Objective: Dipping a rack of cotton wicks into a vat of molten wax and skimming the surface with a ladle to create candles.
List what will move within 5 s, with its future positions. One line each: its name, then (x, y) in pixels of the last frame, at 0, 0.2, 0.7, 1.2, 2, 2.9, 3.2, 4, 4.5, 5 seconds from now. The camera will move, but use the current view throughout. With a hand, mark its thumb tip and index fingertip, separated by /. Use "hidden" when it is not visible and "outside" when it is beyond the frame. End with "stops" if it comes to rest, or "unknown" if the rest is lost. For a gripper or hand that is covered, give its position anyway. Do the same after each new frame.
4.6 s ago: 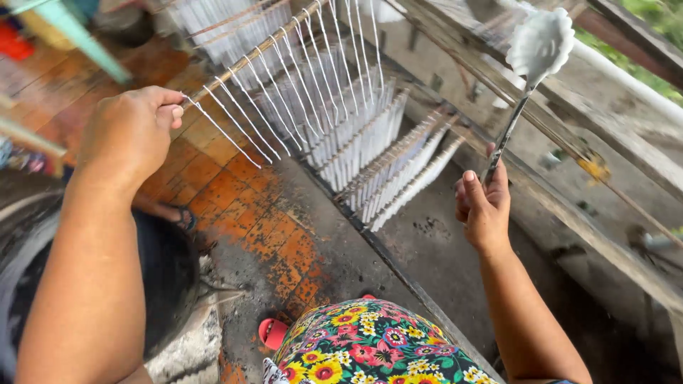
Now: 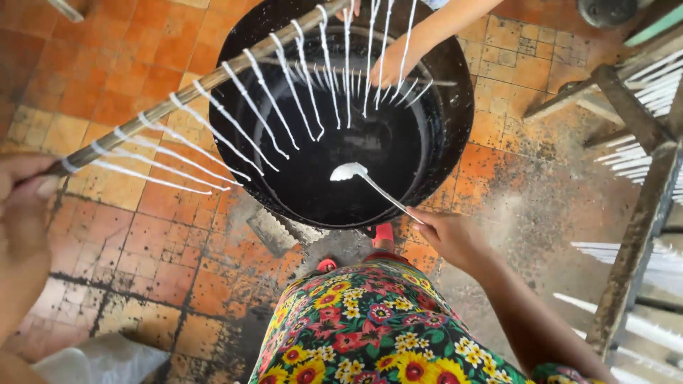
wooden stick with white wicks: (243, 62) (252, 50) (303, 45) (362, 56) (359, 114) (379, 130) (363, 122) (350, 127) (338, 140) (341, 136)
wax-coated metal ladle: (376, 188) (369, 196) (384, 218) (459, 237) (505, 216) (568, 71) (558, 69) (554, 219) (531, 234) (524, 234)
left hand: (39, 181)/(55, 160) (52, 136)/(59, 122) (117, 112)/(119, 111) (190, 124)/(190, 128) (239, 164)/(244, 181) (262, 154)/(259, 162) (254, 148)/(255, 145) (288, 150)/(286, 149) (292, 161)/(289, 162) (292, 159)/(292, 162)
right hand: (419, 226)/(408, 208) (410, 256)/(403, 231) (412, 288)/(413, 268) (474, 314)/(454, 295) (486, 292)/(477, 282) (494, 102)/(512, 116) (488, 94)/(507, 109) (480, 245)/(490, 253) (461, 251)/(465, 262) (454, 251)/(459, 261)

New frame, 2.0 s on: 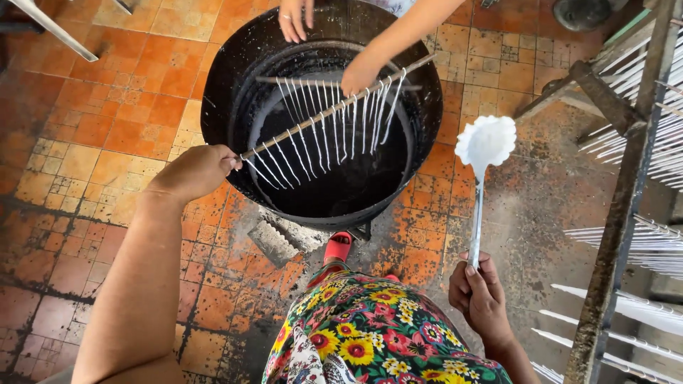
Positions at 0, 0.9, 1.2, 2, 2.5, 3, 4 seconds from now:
wooden stick with white wicks: (336, 108) (354, 120) (340, 115) (341, 134) (334, 149) (336, 146) (344, 113)
wax-coated metal ladle: (479, 192) (519, 52) (510, 51) (535, 198) (517, 216) (511, 217) (549, 158)
left hand: (228, 158)/(235, 175) (249, 148)/(248, 157) (243, 146)/(245, 143) (283, 158)/(282, 158) (290, 171)/(287, 172) (290, 169)/(290, 172) (255, 145)/(254, 144)
right hand: (469, 268)/(459, 258) (458, 87)/(476, 99) (452, 81)/(471, 93) (467, 230)/(477, 237) (450, 239)/(455, 248) (444, 240)/(450, 249) (480, 203)/(483, 207)

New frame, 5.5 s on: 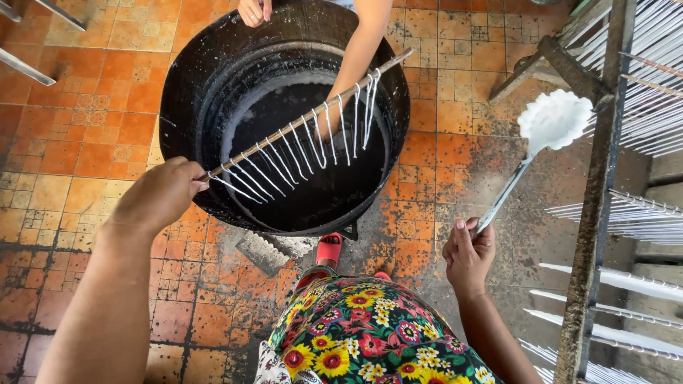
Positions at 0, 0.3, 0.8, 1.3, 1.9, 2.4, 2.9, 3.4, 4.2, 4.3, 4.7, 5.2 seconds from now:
wooden stick with white wicks: (304, 117) (322, 145) (318, 150) (306, 154) (309, 157) (319, 156) (320, 145) (310, 134) (283, 110) (273, 106) (240, 103) (239, 106)
wax-coated metal ladle: (520, 171) (503, 166) (496, 166) (474, 173) (473, 176) (477, 184) (483, 170) (485, 98) outside outside outside outside
left hand: (202, 183)/(203, 187) (232, 200)/(235, 199) (261, 183)/(259, 184) (266, 183)/(264, 187) (268, 186)/(269, 190) (269, 187)/(271, 190) (262, 178)/(262, 184) (222, 171)/(223, 175) (139, 158)/(145, 165) (124, 166)/(111, 120) (374, 76)/(370, 70) (364, 83)/(365, 74)
right hand: (462, 222)/(466, 230) (448, 225)/(453, 229) (437, 223)/(441, 227) (417, 220)/(418, 225) (416, 222)/(418, 226) (420, 228)/(422, 232) (423, 217)/(425, 223) (447, 144)/(447, 149) (432, 47)/(428, 56) (435, 47)/(433, 58) (433, 54)/(434, 65) (423, 60)/(423, 72)

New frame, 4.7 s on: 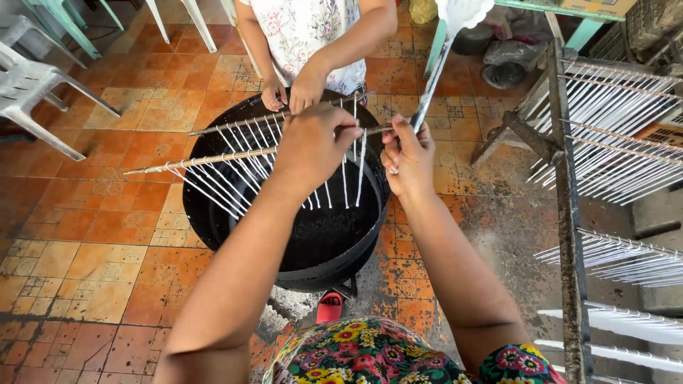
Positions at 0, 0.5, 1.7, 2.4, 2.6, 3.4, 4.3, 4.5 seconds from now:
wooden stick with white wicks: (259, 153) (258, 155) (250, 163) (208, 140) (195, 132) (268, 151) (322, 205) (321, 208)
wax-coated metal ladle: (441, 62) (436, 70) (442, 85) (400, 75) (395, 65) (386, 88) (411, 134) (423, 147)
left hand: (356, 131)/(354, 127) (350, 138)/(351, 131) (333, 159)/(354, 152) (321, 213)/(327, 181) (317, 232)/(328, 206) (226, 168)/(229, 166) (293, 232)/(291, 233) (297, 237)/(295, 239)
right hand: (398, 116)/(400, 124) (391, 121)/(392, 129) (387, 136)/(386, 143) (356, 112)/(357, 121) (352, 102)/(353, 111) (364, 115)/(361, 123) (386, 177)/(376, 176) (393, 183)/(383, 181)

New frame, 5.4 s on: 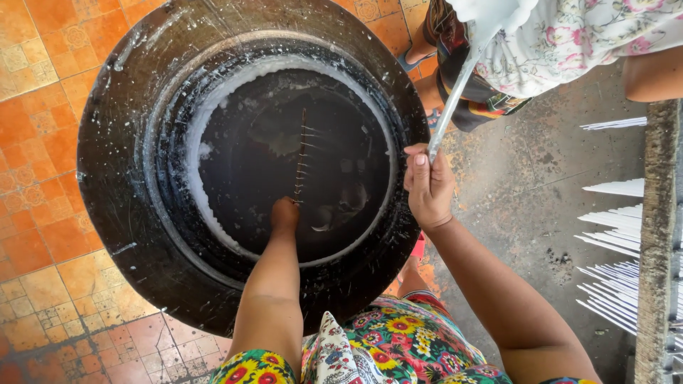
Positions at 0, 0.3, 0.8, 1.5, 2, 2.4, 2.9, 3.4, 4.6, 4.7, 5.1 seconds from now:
wooden stick with white wicks: (300, 157) (281, 153) (208, 128) (145, 166) (140, 171) (131, 153) (149, 158) (197, 157) (307, 149) stops
wax-coated metal ladle: (466, 69) (460, 73) (424, 64) (338, 239) (253, 188) (332, 185) (341, 147) (331, 158) (362, 229) (360, 227) (358, 221)
left hand: (298, 204)/(293, 203) (277, 199)/(273, 197) (188, 202)/(183, 201) (92, 225)/(106, 214) (99, 218)/(110, 217) (110, 201)/(106, 206) (126, 220)/(118, 222) (165, 227)/(152, 225) (282, 189)/(280, 189) stops
right hand: (424, 157)/(406, 151) (424, 154)/(405, 151) (407, 158)/(394, 148) (361, 230)/(354, 226) (280, 201)/(267, 193) (355, 176)/(351, 175) (366, 147)/(362, 150) (372, 167)/(361, 165) (411, 262)/(396, 248) (410, 262)/(394, 247) (412, 259)/(396, 241)

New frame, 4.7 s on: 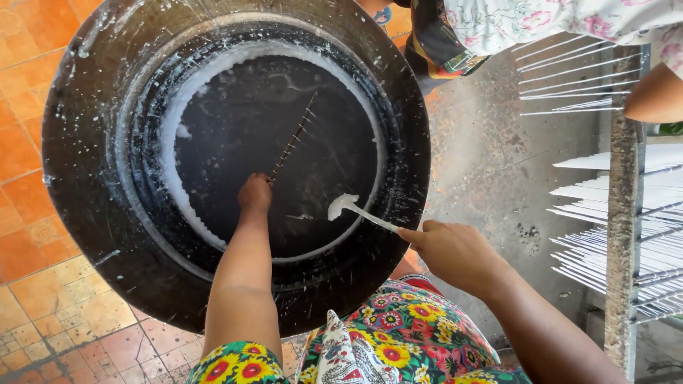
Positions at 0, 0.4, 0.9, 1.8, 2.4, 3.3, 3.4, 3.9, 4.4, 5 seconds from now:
wooden stick with white wicks: (295, 139) (291, 140) (287, 145) (237, 267) outside outside (274, 355) outside outside outside
wax-coated metal ladle: (366, 214) (364, 209) (389, 200) (674, 148) outside outside outside hidden hidden hidden
left hand: (271, 183)/(268, 182) (269, 183)/(267, 182) (256, 192)/(254, 190) (176, 335)/(181, 319) outside outside outside (269, 372)/(251, 344) (301, 305)/(295, 268) outside
right hand: (419, 245)/(400, 232) (421, 242)/(403, 226) (455, 262)/(432, 245) (524, 212)/(499, 200) (620, 197)/(559, 220) outside outside outside unknown

